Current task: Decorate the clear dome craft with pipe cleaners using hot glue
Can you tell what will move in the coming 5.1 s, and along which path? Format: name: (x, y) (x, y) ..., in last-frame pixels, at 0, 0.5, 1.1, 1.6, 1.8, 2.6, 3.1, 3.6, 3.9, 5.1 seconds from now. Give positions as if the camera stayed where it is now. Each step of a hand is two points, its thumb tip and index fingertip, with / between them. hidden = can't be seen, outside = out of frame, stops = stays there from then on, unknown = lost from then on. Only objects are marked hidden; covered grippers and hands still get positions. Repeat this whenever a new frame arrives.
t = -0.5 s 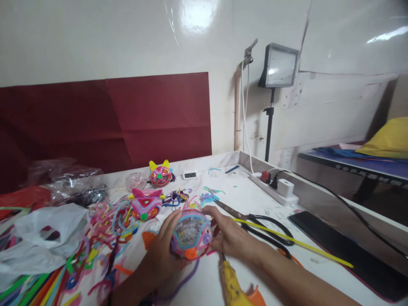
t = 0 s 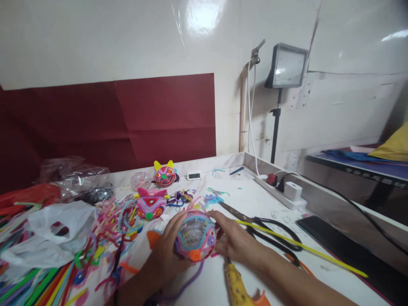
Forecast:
long yellow pipe cleaner: (293, 243) (293, 243) (293, 243) (293, 243) (293, 243) (293, 243) (293, 243) (293, 243) (285, 241) hidden
left hand: (191, 255)/(186, 215) (192, 262)/(183, 215) (190, 270)/(179, 213) (192, 270)/(178, 212) (195, 275)/(176, 211) (164, 228)/(169, 213) (156, 214)/(164, 211) (141, 241)/(143, 241) (139, 255)/(141, 250) outside/(169, 291)
right hand: (219, 248)/(204, 219) (217, 249)/(204, 219) (211, 257)/(206, 214) (211, 256)/(206, 212) (211, 258)/(206, 211) (217, 226)/(212, 204) (230, 195)/(228, 206) (259, 218)/(256, 226) (281, 229)/(275, 236) unknown

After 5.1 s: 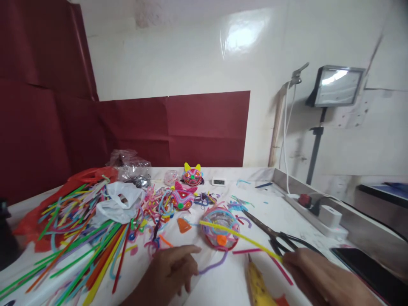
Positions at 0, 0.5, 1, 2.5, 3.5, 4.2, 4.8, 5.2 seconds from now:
long yellow pipe cleaner: hidden outside (237, 253) (246, 206) (243, 210) (237, 216) (242, 215) (235, 220)
left hand: (198, 262)/(202, 257) (195, 295)/(205, 305) (180, 262)/(188, 271) (201, 208)/(205, 210) (201, 200)/(212, 206) (210, 199)/(203, 199) (208, 205)/(206, 206) (206, 214)/(211, 215)

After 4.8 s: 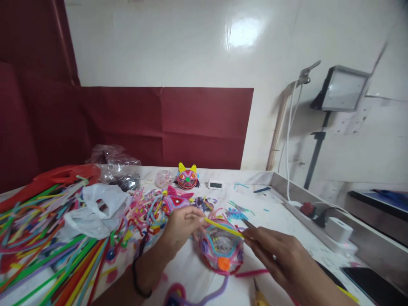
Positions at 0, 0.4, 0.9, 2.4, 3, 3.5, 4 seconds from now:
long yellow pipe cleaner: (258, 243) (253, 249) (256, 258) (258, 262) (259, 271) (272, 266) outside
left hand: (208, 219)/(205, 219) (205, 228)/(210, 230) (208, 230)/(215, 236) (205, 225)/(209, 229) (206, 223)/(209, 230) (214, 248)/(212, 222) (222, 265)/(217, 219)
right hand: (250, 241)/(242, 241) (251, 248)/(238, 249) (248, 255)/(239, 256) (239, 248)/(233, 252) (239, 254)/(232, 259) (261, 265)/(256, 264) (312, 278)/(306, 280)

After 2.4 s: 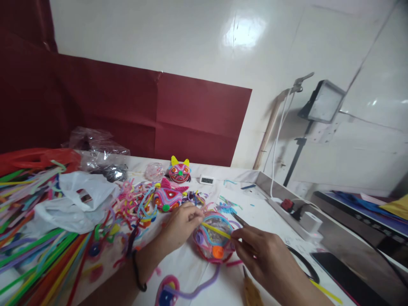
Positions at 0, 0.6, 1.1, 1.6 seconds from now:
long yellow pipe cleaner: (252, 252) (253, 260) (266, 255) (332, 293)
left hand: (201, 218)/(205, 223) (202, 216)/(205, 223) (209, 240)/(208, 215) (217, 257)/(212, 212)
right hand: (235, 240)/(229, 244) (234, 245)/(227, 251) (256, 255)/(251, 254) (295, 263)/(287, 266)

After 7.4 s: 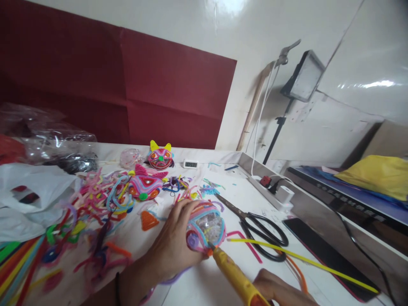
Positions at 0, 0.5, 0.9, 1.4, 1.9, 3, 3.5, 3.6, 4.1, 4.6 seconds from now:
long yellow pipe cleaner: (296, 256) (296, 256) (296, 256) (299, 258) (257, 236) (265, 241) (267, 245) (267, 245) (259, 257) (260, 257)
left hand: (203, 246)/(200, 202) (197, 244)/(198, 202) (195, 237)/(196, 200) (196, 239)/(195, 199) (196, 244)/(196, 201) (187, 243)/(196, 200) (191, 216)/(198, 198) stops

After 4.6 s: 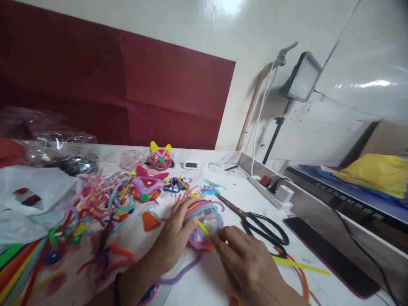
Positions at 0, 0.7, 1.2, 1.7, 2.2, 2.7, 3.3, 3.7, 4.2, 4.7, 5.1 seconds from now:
long yellow pipe cleaner: (261, 255) (263, 254) (262, 255) (263, 255) (262, 255) (261, 254) (262, 250) (259, 243) (260, 238) (256, 233) (255, 227)
left hand: (193, 215)/(199, 200) (192, 213)/(199, 200) (191, 212)/(200, 200) (190, 215)/(199, 200) (196, 230)/(197, 205) (197, 232)/(196, 205) (196, 231)/(195, 204) (197, 232)/(195, 204) (198, 232)/(195, 204) (197, 232)/(194, 204) (198, 229)/(194, 203)
right hand: (222, 246)/(209, 243) (218, 245)/(209, 247) (218, 246)/(209, 248) (218, 246)/(209, 249) (215, 246)/(207, 248) (220, 245)/(209, 250) (229, 242)/(215, 250) (229, 241)/(214, 250) (223, 240)/(209, 247) (225, 232)/(218, 237) (220, 228)/(218, 235)

